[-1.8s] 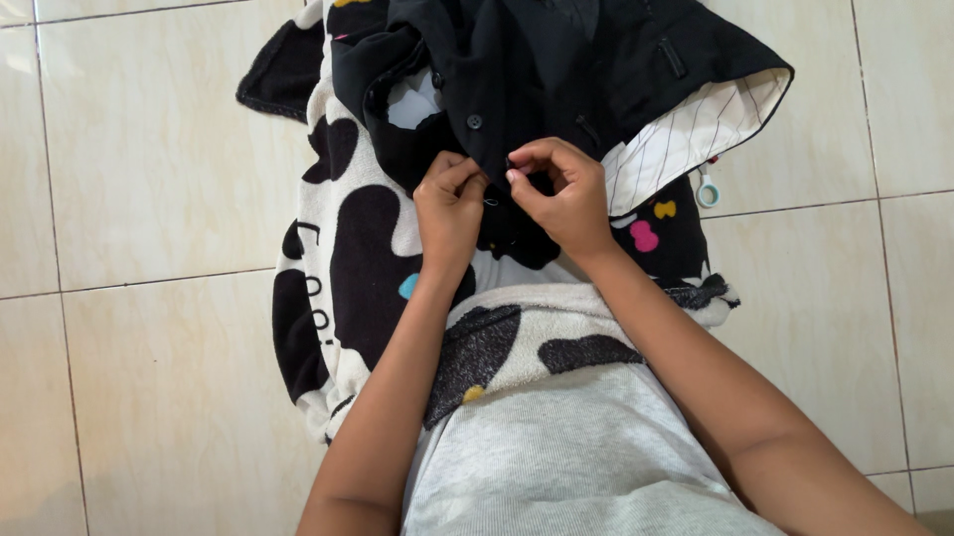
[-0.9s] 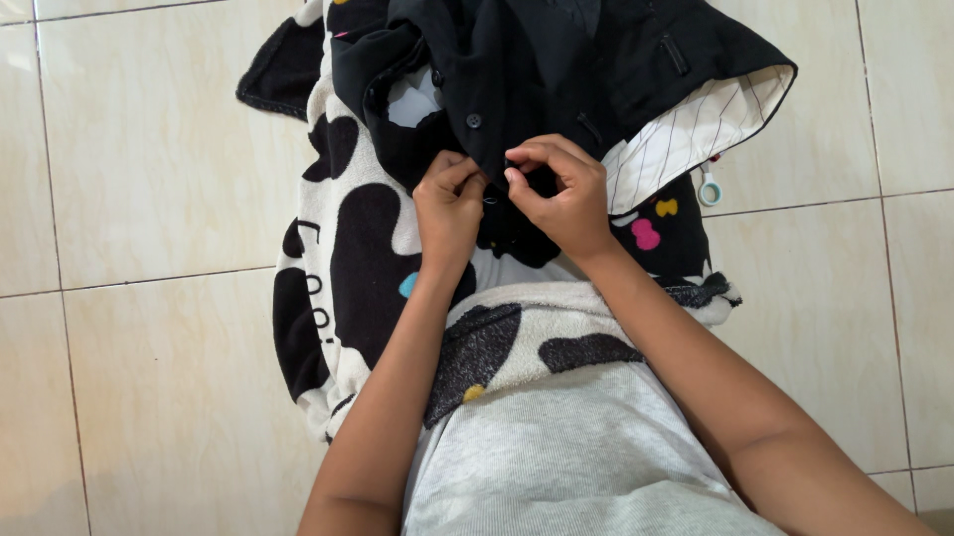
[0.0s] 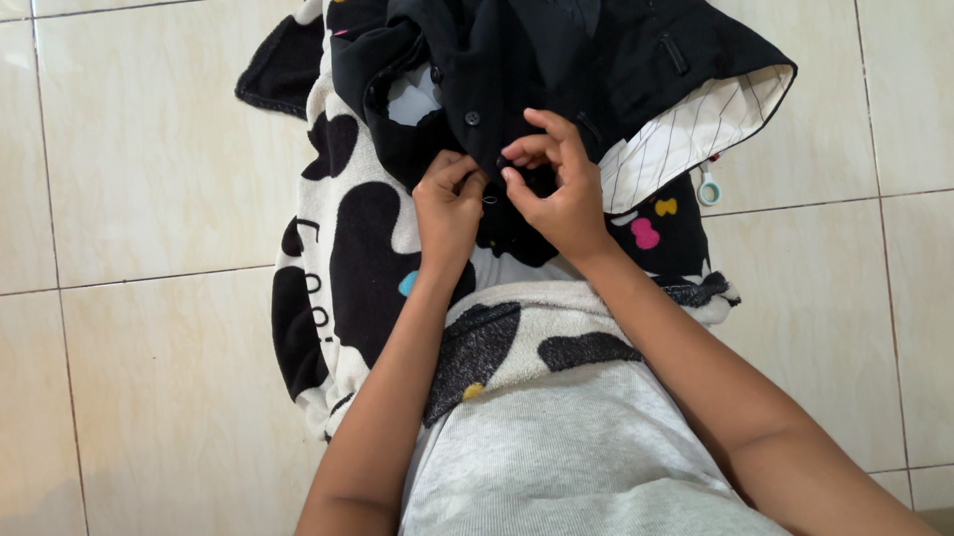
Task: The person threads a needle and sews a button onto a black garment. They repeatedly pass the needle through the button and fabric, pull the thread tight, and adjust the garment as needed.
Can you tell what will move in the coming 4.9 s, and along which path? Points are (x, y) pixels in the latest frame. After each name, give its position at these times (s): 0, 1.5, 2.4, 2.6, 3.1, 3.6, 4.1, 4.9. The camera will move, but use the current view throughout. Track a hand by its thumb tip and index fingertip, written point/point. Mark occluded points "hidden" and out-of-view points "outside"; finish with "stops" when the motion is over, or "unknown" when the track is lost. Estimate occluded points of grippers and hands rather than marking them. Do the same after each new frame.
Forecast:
sewing needle with white thread: (501, 164) (506, 157) (517, 155) (526, 147) (676, 58) (573, 134) (529, 167) (711, 36)
left hand: (482, 171)/(491, 163) (486, 173)/(466, 157) (510, 170)/(502, 152) (511, 172)/(500, 162) (502, 173)/(502, 156) (493, 169)/(495, 153) (498, 170)/(498, 153) (499, 180)/(499, 163)
right hand: (505, 172)/(524, 112) (514, 161)/(545, 99) (526, 154)/(551, 144) (544, 132)/(568, 124) (686, 56)/(723, 25) (576, 140)/(571, 123) (524, 170)/(525, 178) (739, 33)/(719, 63)

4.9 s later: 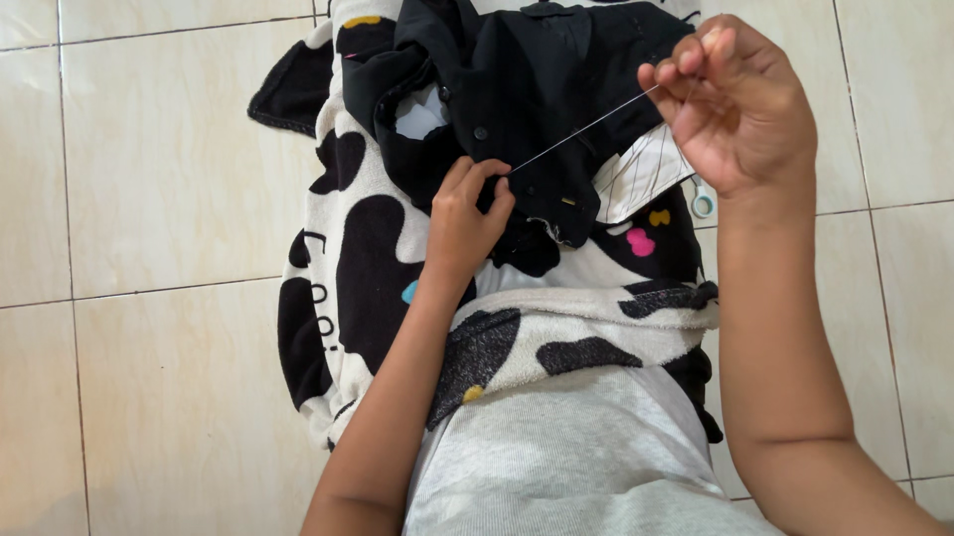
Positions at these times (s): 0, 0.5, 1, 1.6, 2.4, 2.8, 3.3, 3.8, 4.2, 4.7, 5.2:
sewing needle with white thread: (704, 42) (670, 75) (661, 87) (668, 95) (674, 107) (678, 99) (767, 59) (868, 24) (716, 88) (512, 170) (508, 170)
left hand: (504, 184)/(504, 168) (510, 183)/(486, 139) (501, 190)/(509, 170) (502, 183)/(498, 166) (509, 176)/(491, 158) (505, 178)/(495, 159) (499, 181)/(489, 164) (497, 183)/(487, 167) (498, 180)/(486, 164) stops
right hand: (730, 39)/(712, 67) (686, 73)/(667, 94) (681, 81)/(660, 101) (687, 86)/(669, 114) (685, 97)/(683, 119) (692, 84)/(678, 105) (785, 62)/(768, 36) (881, 33)/(864, 35) (726, 77)/(733, 62) (531, 170)/(522, 165) (526, 171)/(515, 164)

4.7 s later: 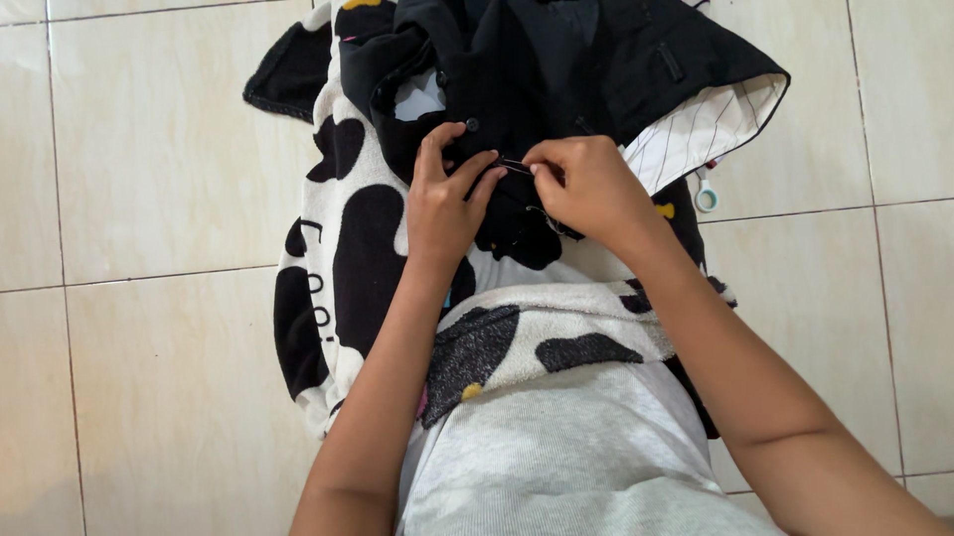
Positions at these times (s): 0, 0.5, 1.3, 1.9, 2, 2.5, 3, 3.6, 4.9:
left hand: (501, 171)/(492, 151) (501, 170)/(490, 151) (499, 172)/(487, 148) (488, 152)/(481, 176) (494, 151)/(483, 182) (494, 164)/(484, 182) (495, 173)/(486, 167) (492, 157)/(484, 187) (490, 165)/(488, 153)
right hand: (536, 165)/(526, 159) (530, 166)/(519, 158) (517, 173)/(514, 166) (518, 173)/(510, 159) (519, 172)/(509, 158) (523, 172)/(511, 158) (525, 171)/(512, 158) (524, 171)/(512, 156) (521, 156)/(518, 153)

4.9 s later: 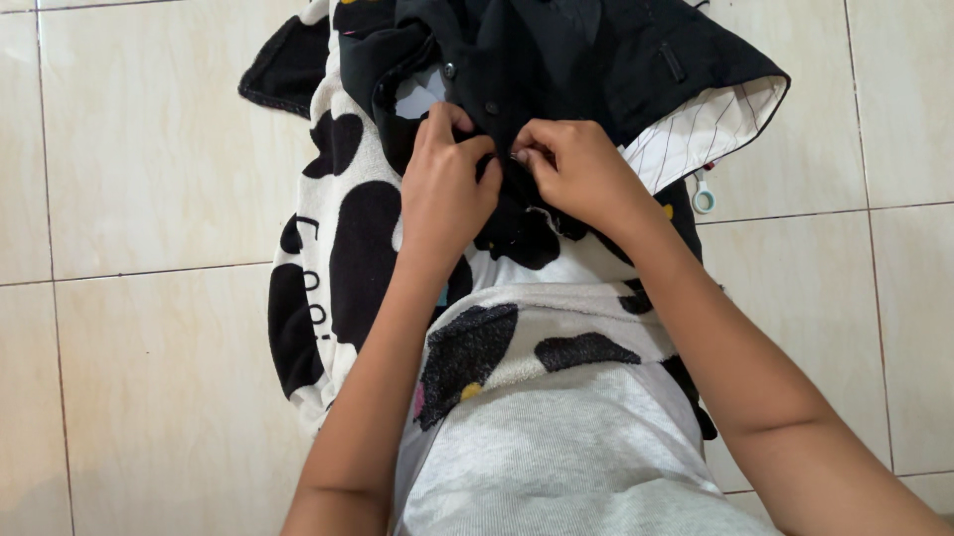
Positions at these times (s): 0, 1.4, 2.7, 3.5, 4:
sewing needle with white thread: (510, 155) (390, 164) (351, 169) (331, 167) (303, 159)
small dark button: (504, 153) hidden (486, 166) stops
left hand: (492, 161)/(490, 149) (376, 181)/(369, 179) (334, 159)/(363, 174) (326, 170)/(335, 183) (300, 171)/(317, 186)
right hand: (523, 152)/(520, 149) (462, 180)/(459, 140) (558, 128)/(534, 124) (544, 138)/(521, 137) (509, 169)/(514, 148)

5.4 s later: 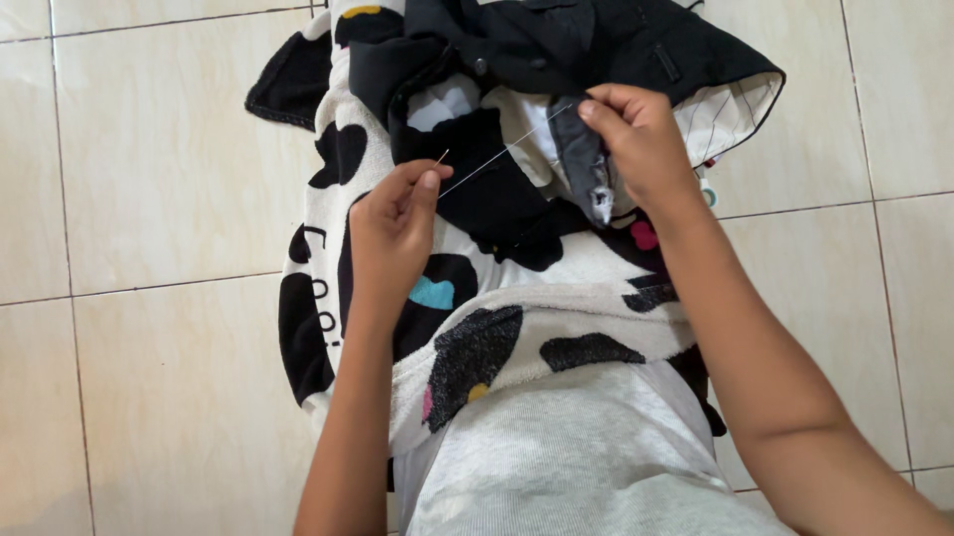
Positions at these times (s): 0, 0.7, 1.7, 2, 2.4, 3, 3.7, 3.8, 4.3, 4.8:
black garment with striped lining: (544, 74) (540, 73) (543, 83) (547, 74) (559, 74) (457, 57) (380, 207) (374, 198) (380, 194) (390, 191)
sewing needle with white thread: (441, 159) (434, 161) (533, 176) (583, 137) (639, 93) outside (602, 116) (611, 108) (728, 42) outside
small dark button: hidden hidden hidden (540, 110) (599, 105) (581, 120) (554, 143) (544, 139) (559, 128) hidden
left hand: (434, 173)/(446, 175) (427, 171)/(429, 170) (506, 132)/(478, 133) (509, 99)/(513, 109) (463, 112)/(428, 56) (347, 73)/(333, 39) (555, 164)/(545, 103) (552, 164)/(543, 114) (561, 144)/(551, 108) (576, 155)/(571, 132)
right hand: (581, 105)/(569, 109) (575, 122)/(574, 117) (539, 184)/(526, 187) (580, 147)/(572, 143) (634, 106)/(623, 102) outside (608, 124)/(600, 134) (613, 117)/(606, 126) (713, 47)/(699, 79) outside

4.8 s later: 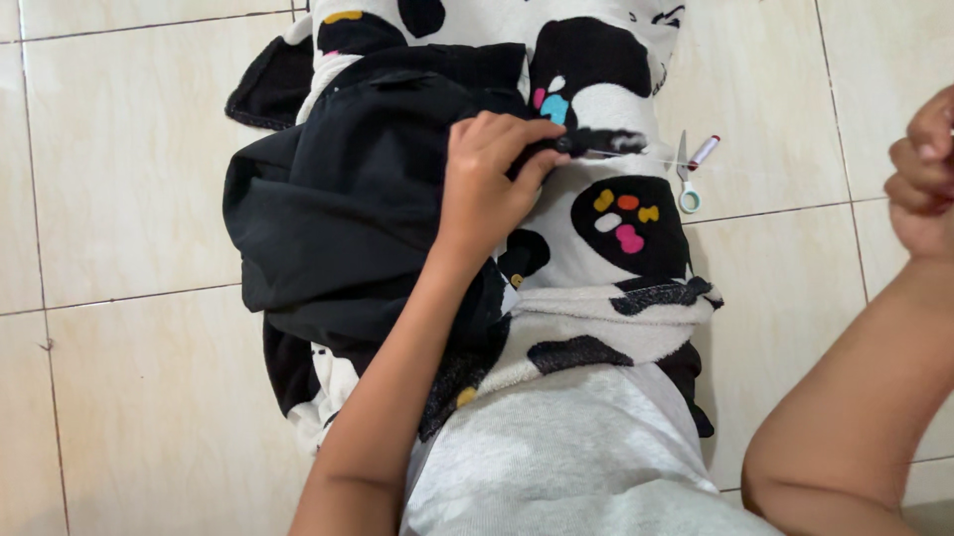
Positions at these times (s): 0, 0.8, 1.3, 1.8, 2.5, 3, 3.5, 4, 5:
black garment with striped lining: (376, 194) (403, 183) (404, 183) (412, 180) stops
sewing needle with white thread: (945, 141) (721, 182) (744, 176) (765, 166) (767, 173) (771, 172) (773, 171) (612, 185) (587, 185)
small dark button: hidden hidden hidden (591, 171) (585, 171) (587, 175) (587, 175) (569, 163) (568, 162)
left hand: (559, 155)/(554, 133) (566, 190)/(566, 172) (571, 184)/(580, 168) (593, 211)/(593, 197) (588, 184)/(604, 182) (581, 192)/(586, 189) (583, 186)/(581, 175) (562, 179)/(570, 169) (559, 176)/(562, 177)
right hand: outside/(941, 135) (724, 197)/(723, 204) (743, 188)/(742, 196) (764, 177)/(762, 186) (767, 186)/(763, 193) (774, 185)/(769, 192) (773, 183)/(772, 190) (630, 190)/(627, 185) (597, 187)/(587, 180)

